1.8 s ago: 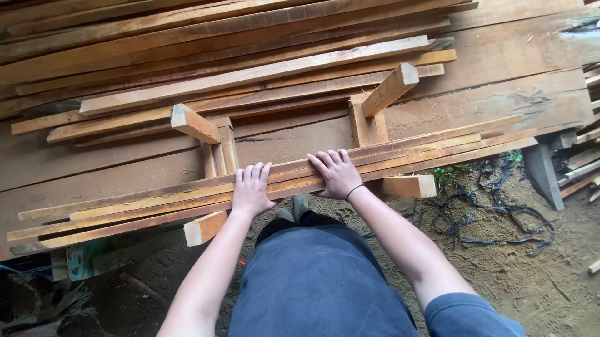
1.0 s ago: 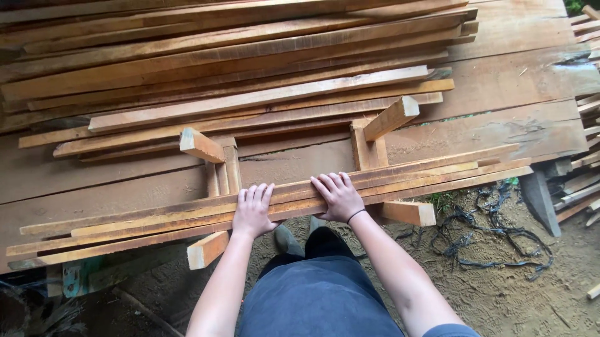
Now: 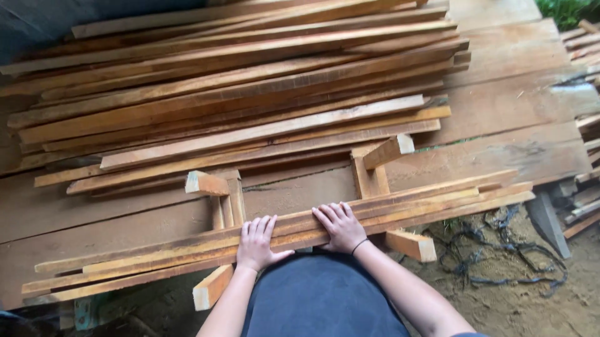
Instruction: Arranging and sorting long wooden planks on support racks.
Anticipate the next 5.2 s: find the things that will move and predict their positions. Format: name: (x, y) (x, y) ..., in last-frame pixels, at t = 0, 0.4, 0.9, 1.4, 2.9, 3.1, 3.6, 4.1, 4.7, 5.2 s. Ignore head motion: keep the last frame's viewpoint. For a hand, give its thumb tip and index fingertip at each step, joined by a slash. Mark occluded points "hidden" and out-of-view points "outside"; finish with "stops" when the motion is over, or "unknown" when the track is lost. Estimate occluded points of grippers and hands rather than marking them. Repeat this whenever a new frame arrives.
long wooden slat with a dark tip: (281, 244) (278, 246) (277, 214) (277, 210) (276, 243) (276, 244) (277, 242) stops
long orange-brown slat: (278, 238) (274, 238) (274, 209) (273, 203) stops
short yellow-orange slat: (281, 233) (278, 230) (277, 199) (276, 198) stops
long reddish-brown slat: (278, 220) (275, 219) (274, 191) (273, 187) stops
left hand: (293, 251)/(276, 215) (278, 255)/(272, 213) (269, 226)/(265, 191) (275, 227)/(264, 199) (277, 255)/(272, 240) (282, 241)/(272, 242) (281, 250)/(272, 239) (276, 226)/(270, 237) (272, 225)/(265, 211) (277, 226)/(261, 212)
right hand: (323, 243)/(314, 209) (320, 243)/(312, 206) (328, 212)/(311, 177) (322, 221)/(320, 192) (324, 245)/(326, 228) (320, 237)/(328, 229) (324, 239)/(333, 224) (322, 214)/(332, 220) (320, 210)/(324, 199) (318, 211)/(329, 208)

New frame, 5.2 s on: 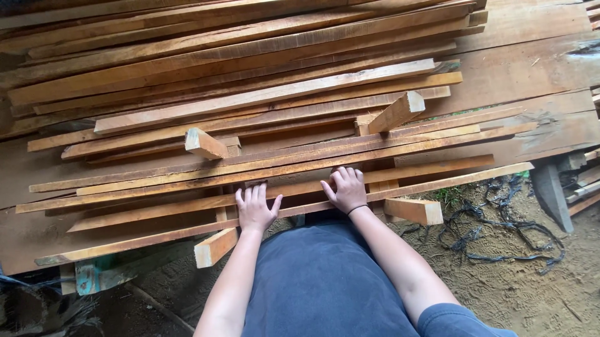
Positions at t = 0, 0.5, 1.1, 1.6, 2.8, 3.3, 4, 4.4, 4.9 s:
orange slat with a pointed end: (283, 190) (284, 204) (280, 206) (283, 213) stops
long orange-brown slat: (277, 172) (277, 172) (277, 172) (277, 172) (276, 174) (283, 197) (285, 200) stops
left hand: (281, 197)/(265, 184) (277, 198)/(269, 205) (283, 213)/(271, 196) (275, 223)/(277, 211) (277, 193)/(264, 175) (279, 192)/(272, 192) (277, 192)/(272, 196) (275, 189)/(271, 201) (271, 187)/(266, 200)
right hand: (322, 183)/(333, 180) (318, 194)/(332, 195) (319, 207)/(326, 189) (334, 214)/(336, 205) (325, 180)/(329, 162) (325, 180)/(330, 180) (324, 181)/(332, 183) (319, 183)/(335, 188) (326, 181)/(340, 190)

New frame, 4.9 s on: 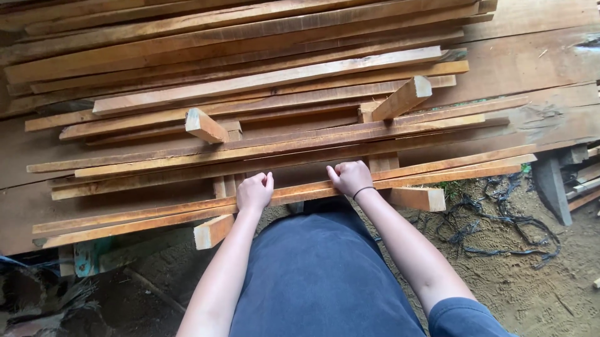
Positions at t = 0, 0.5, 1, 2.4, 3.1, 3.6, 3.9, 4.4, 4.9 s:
long slat with a pale yellow face: (281, 161) (283, 163) (280, 157) (287, 184) (297, 182) (288, 189) stops
left hand: (271, 176)/(266, 189) (270, 179)/(266, 176) (276, 177)/(263, 161) (274, 177)/(265, 184) (270, 175)/(262, 180) (270, 189)/(268, 187) (276, 200)/(269, 191) (279, 181)/(266, 192) (281, 182)/(271, 186)
right hand: (327, 171)/(341, 181) (328, 167)/(331, 165) (325, 166)/(333, 152) (321, 173)/(331, 170) (321, 173)/(333, 173) (323, 188)/(332, 177) (325, 194)/(331, 180) (316, 192)/(331, 179) (316, 188)/(324, 174)

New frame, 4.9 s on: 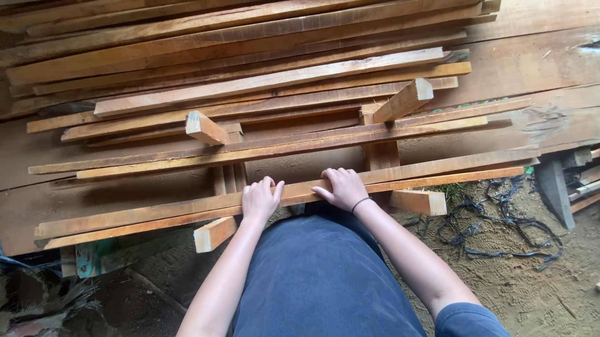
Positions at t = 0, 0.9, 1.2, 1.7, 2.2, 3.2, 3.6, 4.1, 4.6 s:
short yellow-orange slat: (283, 150) (283, 150) (283, 150) (283, 150) (283, 150) (286, 182) (286, 184) stops
left hand: (282, 184)/(271, 189) (285, 195)/(275, 191) (289, 194)/(278, 184) (286, 200)/(279, 195) (277, 177)/(275, 167) (282, 179)/(270, 169) (280, 179)/(270, 179) (274, 178)/(270, 185) (278, 173)/(268, 169)
right hand: (317, 190)/(325, 177) (317, 197)/(324, 183) (316, 193)/(321, 177) (317, 197)/(320, 185) (324, 164)/(328, 150) (321, 169)/(327, 160) (317, 171)/(328, 174) (317, 172)/(328, 177) (322, 166)/(328, 160)

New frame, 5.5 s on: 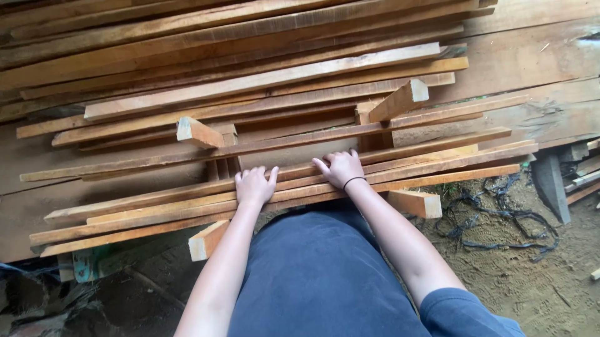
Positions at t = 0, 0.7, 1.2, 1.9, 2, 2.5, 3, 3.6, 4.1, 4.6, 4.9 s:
long tan wooden slat: (281, 174) (282, 185) stops
long reddish-brown slat: (277, 143) (277, 143) (277, 143) (276, 152) (280, 167) (283, 175) stops
short slat with a cream face: hidden (283, 145) (283, 145) (283, 145) (283, 145) (283, 145) (283, 145) (283, 145) (283, 148) (284, 158) (283, 159)
left hand: (276, 169)/(265, 173) (272, 176)/(268, 187) (262, 167)/(257, 180) (274, 165)/(251, 144) (273, 164)/(258, 151) (272, 164)/(264, 174) (269, 170)/(264, 180) (267, 167)/(263, 177) (274, 172)/(256, 149) (276, 170)/(257, 154) (275, 169)/(259, 157)
right hand: (315, 162)/(324, 161) (318, 176)/(323, 175) (311, 164)/(325, 175) (313, 158)/(327, 134) (316, 159)/(322, 146) (314, 159)/(324, 159) (310, 163)/(324, 163) (312, 162)/(323, 169) (316, 162)/(326, 136) (318, 159)/(325, 142) (318, 161)/(326, 146)

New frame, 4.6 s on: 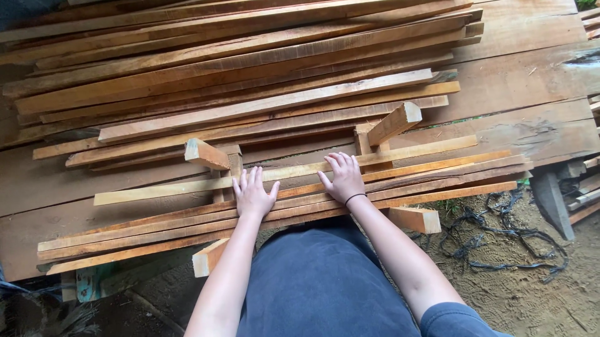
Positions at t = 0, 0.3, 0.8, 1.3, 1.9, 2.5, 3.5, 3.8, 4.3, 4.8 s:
orange slat with a pointed end: (284, 222) (284, 222) (284, 222) (284, 222) (284, 222) (284, 220) (278, 191) (273, 185) (278, 186) (280, 198)
long slat with a pale yellow face: (286, 213) (286, 213) (286, 213) (286, 213) (286, 213) (285, 212) (276, 183) (272, 176) (278, 177) (278, 177)
long tan wooden slat: (284, 204) (284, 204) (284, 204) (284, 204) (284, 204) (283, 203) (276, 175) (272, 169) stops
short slat with a cream face: (286, 172) (285, 173) (284, 183) (288, 187) (288, 193) (289, 193) (280, 163) (278, 159) stops
left hand: (278, 184)/(260, 169) (276, 183)/(261, 172) (274, 182)/(265, 185) (270, 180)/(263, 189) (269, 181)/(266, 188) (273, 199)/(268, 192) (248, 177)/(245, 195) (267, 194)/(252, 194) (271, 220)/(254, 191) (271, 216)/(259, 198)
right hand: (319, 174)/(325, 158) (318, 175)/(326, 161) (315, 177)/(328, 172) (316, 177)/(327, 173) (314, 180)/(321, 174) (318, 187)/(322, 181) (348, 153)/(351, 178) (345, 168)/(348, 175) (334, 205)/(349, 178) (335, 203)/(341, 187)

